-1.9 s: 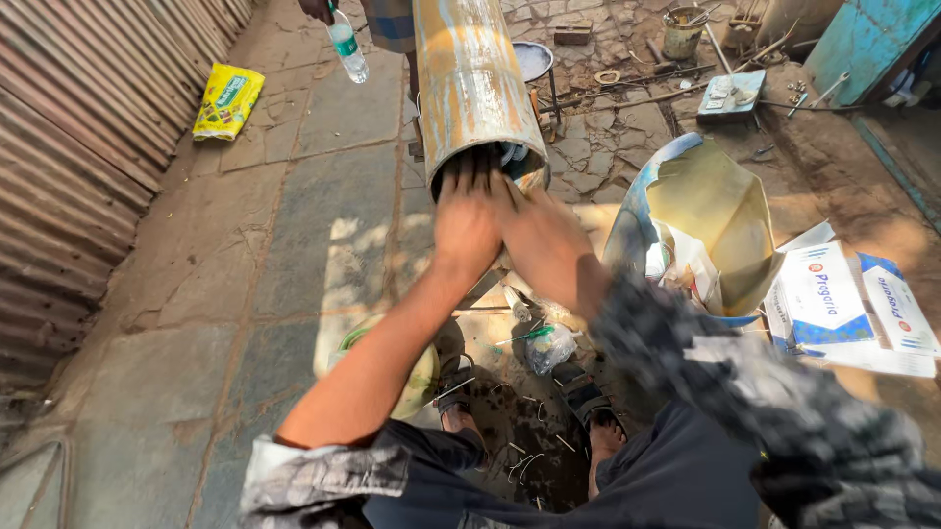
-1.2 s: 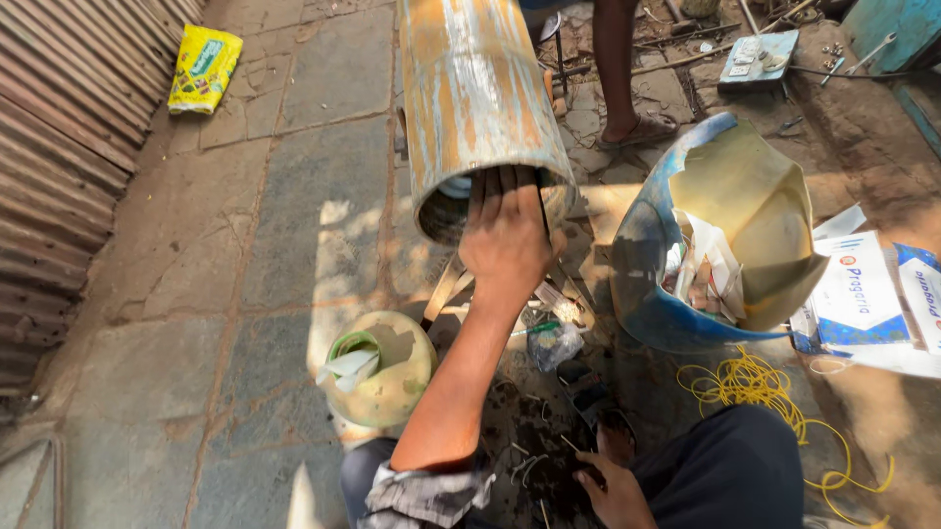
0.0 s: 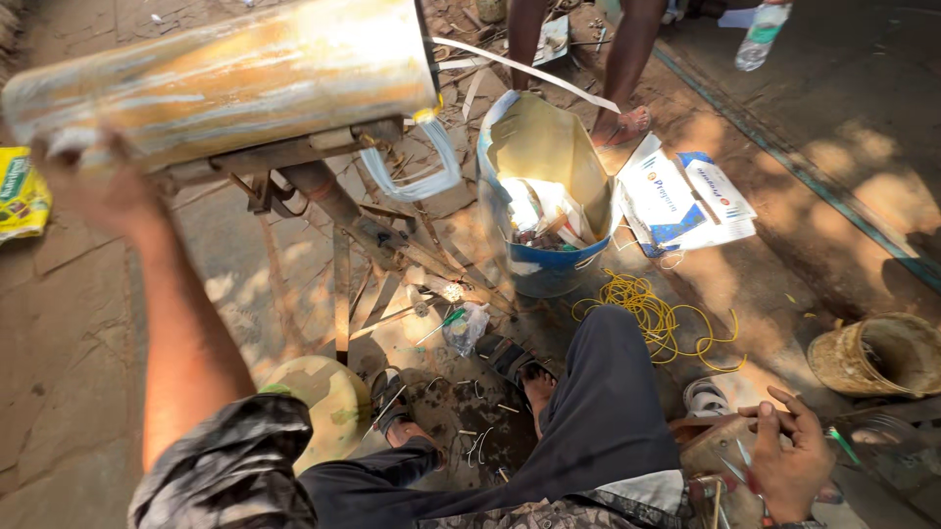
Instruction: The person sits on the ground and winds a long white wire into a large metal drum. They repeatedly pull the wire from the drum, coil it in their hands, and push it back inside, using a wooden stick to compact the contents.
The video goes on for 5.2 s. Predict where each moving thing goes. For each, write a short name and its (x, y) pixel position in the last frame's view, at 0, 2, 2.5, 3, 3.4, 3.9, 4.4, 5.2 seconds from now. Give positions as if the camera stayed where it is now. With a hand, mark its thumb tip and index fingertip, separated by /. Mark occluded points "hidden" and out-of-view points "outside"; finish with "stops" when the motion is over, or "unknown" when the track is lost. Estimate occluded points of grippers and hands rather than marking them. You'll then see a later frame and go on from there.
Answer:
large orange-grey metal drum: (228, 85) hidden (251, 128) stops
long white wire lead: (526, 71) hidden (340, 357) (309, 383) (309, 383) (309, 383) (309, 383) (503, 267)
yellow insulating sleeve: hidden outside hidden hidden hidden (548, 415) (542, 378) (606, 347)
left hand: (107, 137)/(48, 145) outside outside (428, 477)/(435, 488) (433, 489)/(436, 495) (190, 411)/(157, 387) (295, 373)/(258, 355) (541, 299)/(541, 280)

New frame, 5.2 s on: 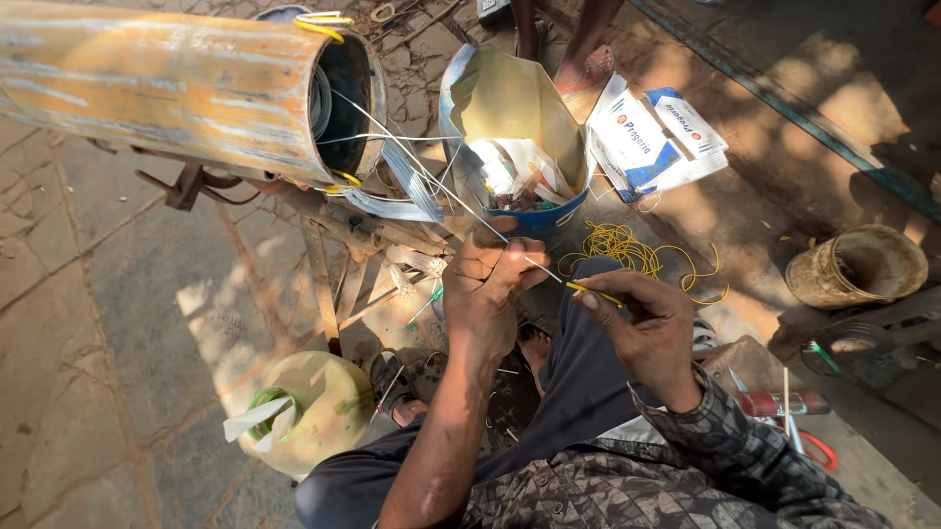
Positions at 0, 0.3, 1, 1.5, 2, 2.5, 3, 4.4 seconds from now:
long white wire lead: (463, 206) (475, 174) (465, 124) (418, 134) (479, 187) (512, 194) (461, 228) (370, 350)
yellow insulating sleeve: (594, 292) (588, 277) (550, 342) (555, 219) (386, 104) (427, 125) (402, 180) (407, 168)
left hand: (518, 247)/(517, 228) (521, 224)/(518, 201) (355, 165)/(347, 148) (432, 185)/(446, 185) (406, 118)/(424, 119) (387, 97)/(416, 101) (333, 114)/(345, 102) (316, 144)/(343, 142)
right hand: (588, 301)/(589, 285) (582, 275)/(581, 260) (533, 233)/(534, 227) (469, 119)/(479, 131) (454, 114)/(450, 113) (507, 201)/(517, 182) (493, 258)/(481, 248) (454, 364)/(429, 325)

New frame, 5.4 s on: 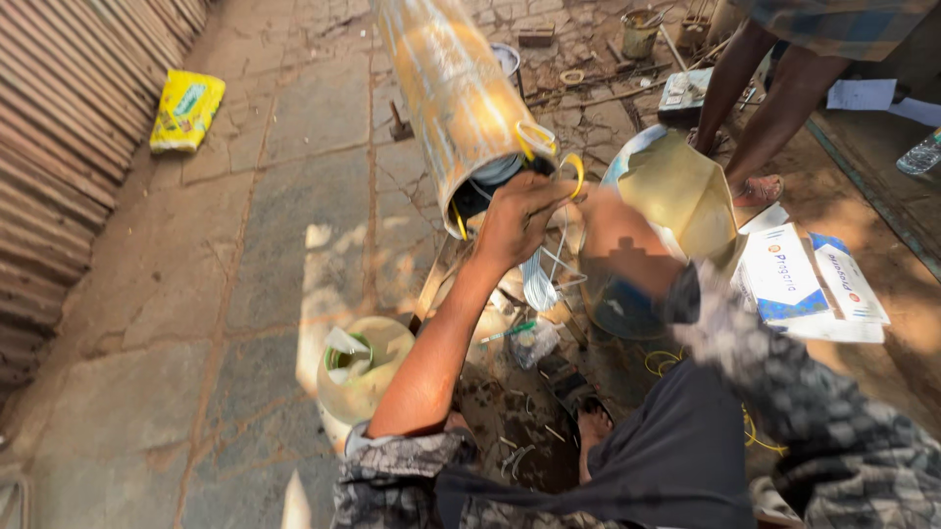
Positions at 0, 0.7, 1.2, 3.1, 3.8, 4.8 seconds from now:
large orange-grey metal drum: (459, 103) (459, 103) (459, 103) (484, 163) (501, 119) hidden
long white wire lead: (562, 242) (592, 202) (589, 220) hidden hidden hidden
yellow insulating sleeve: (575, 172) (579, 182) (575, 195) (532, 179) stops
left hand: (567, 205)/(583, 185) (572, 203)/(587, 181) (571, 207)/(578, 190) (452, 170)/(457, 141) (478, 170)/(509, 114) unknown
right hand: (576, 239)/(548, 201) (612, 225)/(603, 209) (596, 177)/(587, 168) (497, 214)/(512, 180) (494, 249)/(495, 195) outside

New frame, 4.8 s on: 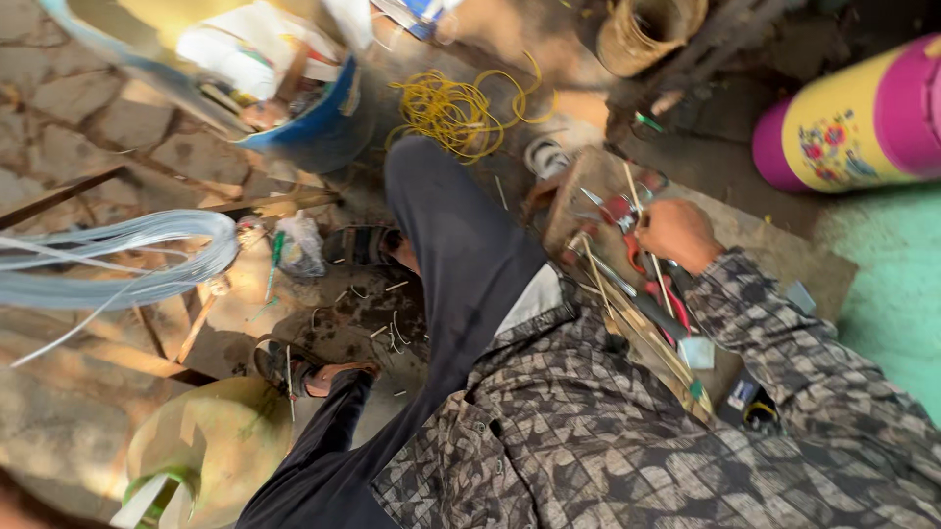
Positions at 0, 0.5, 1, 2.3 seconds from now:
short wooden stick: hidden (606, 241) outside outside
right hand: (632, 230)/(636, 221) (600, 243)/(613, 242) outside outside

